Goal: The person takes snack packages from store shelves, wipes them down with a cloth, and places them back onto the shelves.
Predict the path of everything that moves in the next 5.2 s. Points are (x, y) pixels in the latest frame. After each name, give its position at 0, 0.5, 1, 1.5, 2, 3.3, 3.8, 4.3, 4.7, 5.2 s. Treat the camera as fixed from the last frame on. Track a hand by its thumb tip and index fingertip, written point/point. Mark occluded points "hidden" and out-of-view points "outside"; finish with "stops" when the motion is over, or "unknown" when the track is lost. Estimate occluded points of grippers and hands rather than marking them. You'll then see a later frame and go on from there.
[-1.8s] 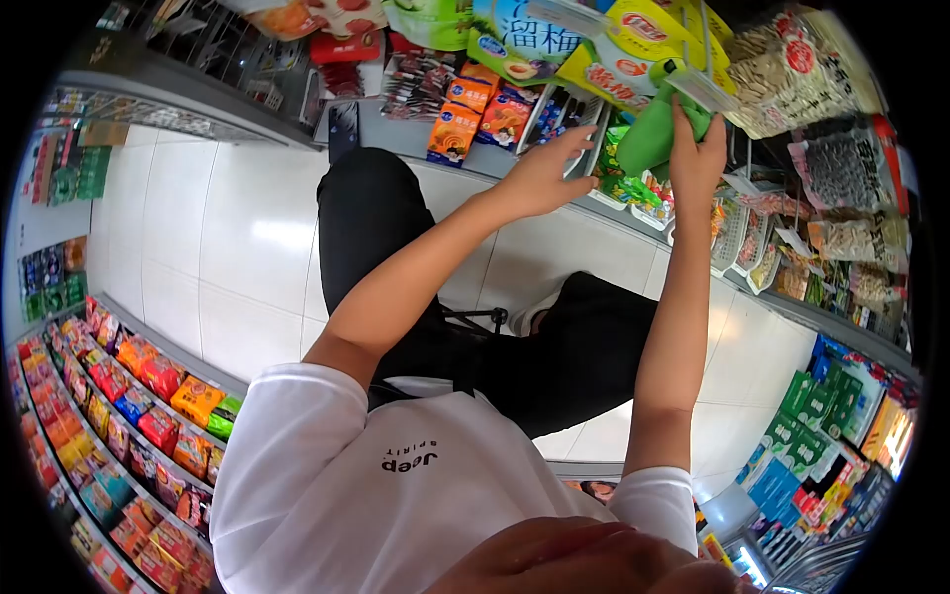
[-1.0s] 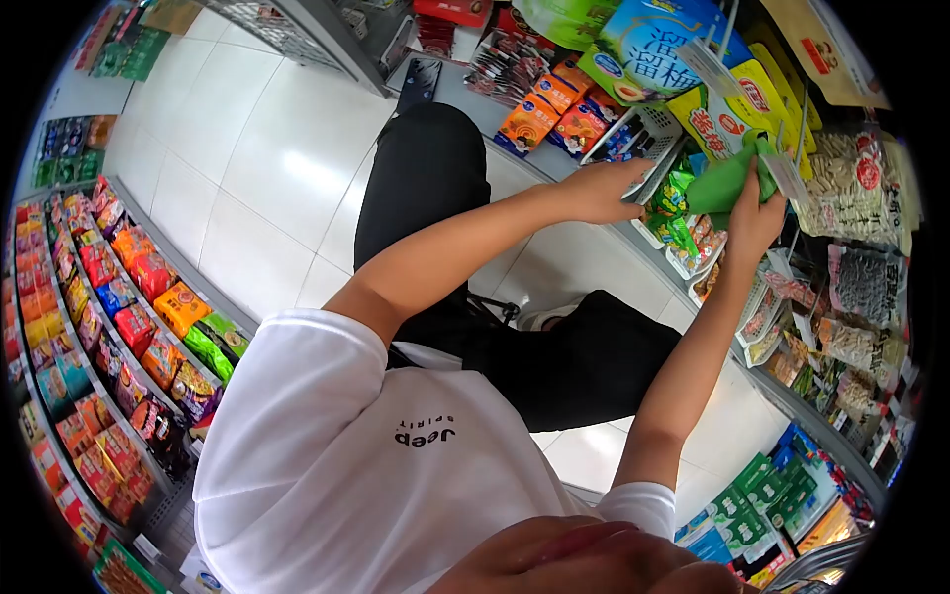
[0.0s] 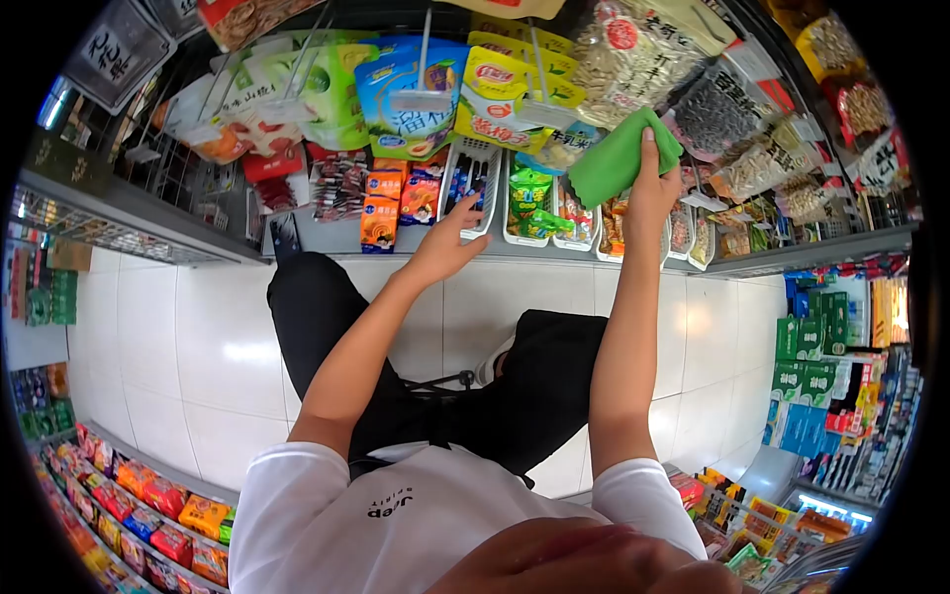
green cleaning cloth: (619, 157) (687, 179) (699, 206) (602, 233) (595, 158) (601, 219) (601, 231) (632, 276) (573, 270) (584, 197)
blue milk rice cracker bag: (563, 147) (563, 147) (563, 147) (563, 147) (563, 142) (578, 181) (592, 194) (597, 222) (505, 240) (500, 243)
left hand: (489, 242)/(477, 196) (482, 240)/(472, 196) (480, 246)/(472, 205) (480, 250)/(474, 215) (469, 253)/(466, 222) (485, 260)/(485, 229) (484, 264)/(485, 239) (498, 236)/(501, 210) (466, 209)/(503, 216) (458, 205)/(514, 209)
right hand: (648, 131)/(646, 127) (734, 179)/(712, 150) (746, 206)/(732, 177) (605, 209)/(601, 207) (599, 136)/(597, 132) (599, 205)/(605, 197) (596, 225)/(605, 213) (637, 255)/(644, 239) (568, 225)/(562, 219) (567, 201)/(592, 170)

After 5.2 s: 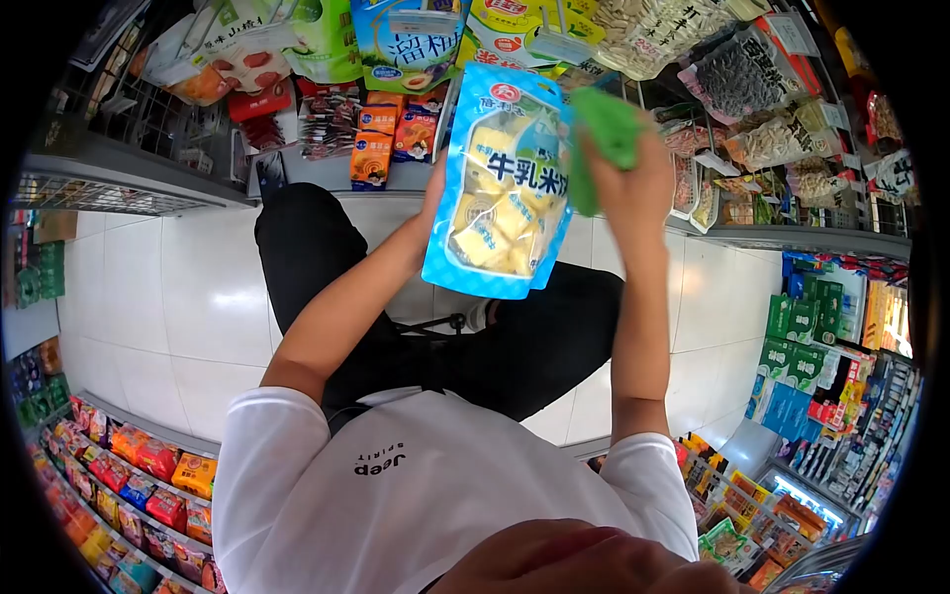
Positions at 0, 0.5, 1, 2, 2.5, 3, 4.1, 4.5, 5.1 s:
green cleaning cloth: (601, 138) (496, 189) (504, 170) (593, 144) (590, 166) (578, 185) (544, 185) (499, 163) (477, 198)
blue milk rice cracker bag: (503, 181) (487, 192) (495, 208) (486, 202) (488, 202) (483, 197) (472, 191) (483, 217) (470, 190)
left hand: (459, 138)/(520, 146) (438, 128)/(506, 137) (449, 148)/(516, 143) (443, 131)/(510, 144) (441, 132)/(503, 143) (447, 137)/(501, 150) (463, 151)/(500, 166) (477, 148)/(517, 159) (460, 143)/(504, 165)
right hand: (583, 139)/(613, 110) (525, 211)/(493, 174) (525, 194)/(509, 146) (590, 153)/(607, 120) (584, 165)/(594, 134) (578, 184)/(579, 152) (543, 179)/(552, 147) (501, 178)/(506, 136) (481, 211)/(483, 170)

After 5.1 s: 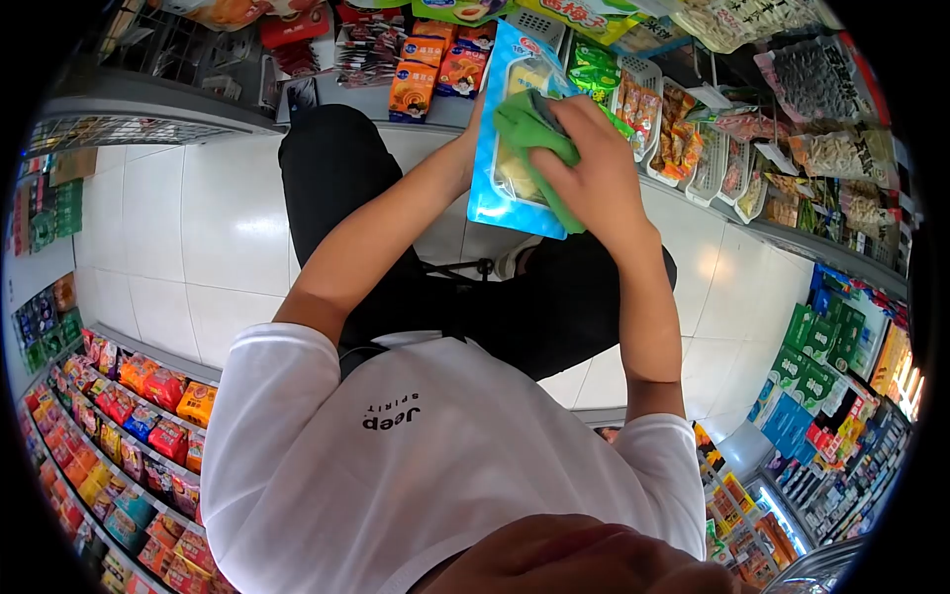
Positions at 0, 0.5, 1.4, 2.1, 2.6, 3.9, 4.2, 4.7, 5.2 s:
green cleaning cloth: (533, 138) (562, 114) (545, 150) (510, 232) (581, 197) (646, 148) (678, 131) (695, 144) (562, 198)
blue milk rice cracker bag: (522, 131) (535, 118) (530, 107) (538, 113) (533, 118) (554, 137) (565, 147) (572, 156) (565, 113)
left hand: (515, 79)/(561, 110) (511, 57)/(565, 81) (512, 74)/(570, 104) (516, 82)/(565, 98) (479, 76)/(545, 93) (525, 94)/(575, 122) (542, 126)/(574, 132) (544, 139)/(581, 141) (564, 103)/(550, 74)
right hand: (537, 153)/(544, 109) (562, 121)/(578, 87) (553, 173)/(554, 123) (536, 238)/(518, 194) (573, 208)/(606, 165) (641, 129)/(671, 115) (676, 112)/(703, 106) (697, 125)/(721, 120) (566, 191)/(574, 150)

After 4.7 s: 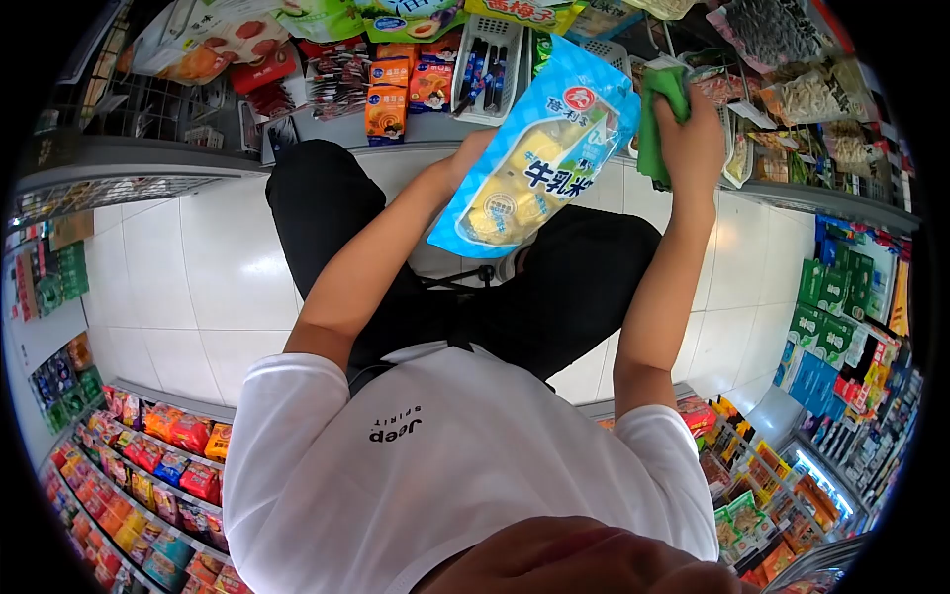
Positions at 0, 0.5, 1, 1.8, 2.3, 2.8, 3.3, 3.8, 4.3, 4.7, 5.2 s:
green cleaning cloth: (661, 116) (530, 194) (574, 174) (622, 180) (567, 120) (571, 49) (599, 75) (609, 70) (570, 77) (578, 98) (612, 85)
blue milk rice cracker bag: (540, 151) (522, 111) (561, 123) (535, 153) hidden hidden hidden hidden hidden hidden hidden
left hand: (509, 140)/(546, 135) (521, 101)/(506, 75) (518, 104)/(502, 69) unknown
right hand: (659, 97)/(682, 86) (532, 187)/(534, 145) (584, 155)/(594, 138) (635, 150)/(637, 137) (570, 121)/(576, 82) (576, 50)/(576, 13) (610, 80)/(601, 43) (609, 77)/(614, 41) (579, 87)/(589, 49) (576, 100)/(587, 64) (604, 80)/(620, 49)

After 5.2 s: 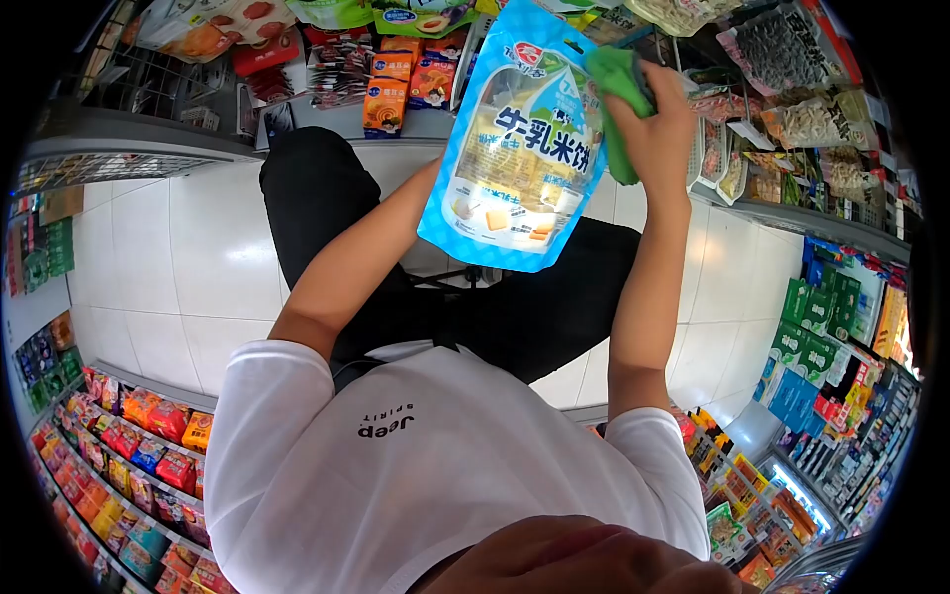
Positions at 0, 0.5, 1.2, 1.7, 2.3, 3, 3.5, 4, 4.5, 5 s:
green cleaning cloth: (620, 97) (649, 97) (523, 122) (490, 205) (566, 106) (505, 195) (579, 169) (612, 123) (579, 205) (574, 153)
blue milk rice cracker bag: hidden (521, 137) (509, 132) (505, 104) hidden hidden hidden hidden hidden hidden
right hand: (612, 91)/(632, 61) (641, 93)/(660, 67) (527, 128)/(528, 89) (504, 214)/(492, 171) (565, 108)/(577, 70) (512, 217)/(513, 173) (571, 175)/(598, 139) (605, 109)/(630, 85) (571, 201)/(600, 170) (571, 169)/(601, 133)

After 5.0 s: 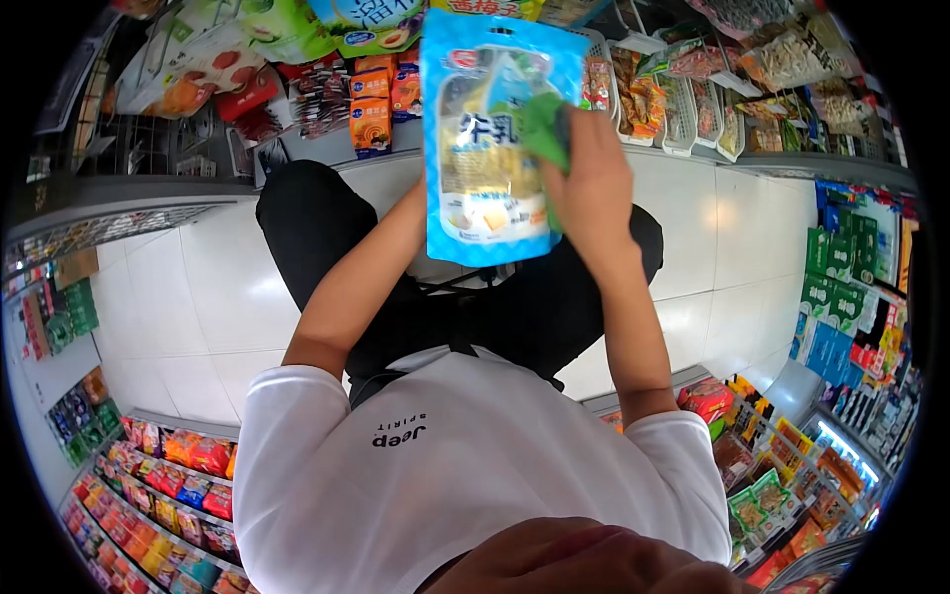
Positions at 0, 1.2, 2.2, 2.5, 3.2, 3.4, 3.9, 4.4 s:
green cleaning cloth: (545, 137) (538, 189) (643, 165) (575, 158) (647, 154) (628, 135) (594, 17) (613, 33)
blue milk rice cracker bag: hidden (533, 103) (561, 133) (551, 110) (538, 124) (531, 130) (499, 141) (511, 145)
blue milk rice cracker bag: (573, 10) (573, 10) (573, 10) (573, 10) (573, 10) (573, 10) (557, 5) (575, 30)
right hand: (545, 153)/(567, 111) (536, 185)/(560, 151) (652, 153)/(670, 130) (583, 172)/(593, 139) (656, 135)/(657, 125) (630, 111)/(625, 106) outside (620, 22)/(623, 11)

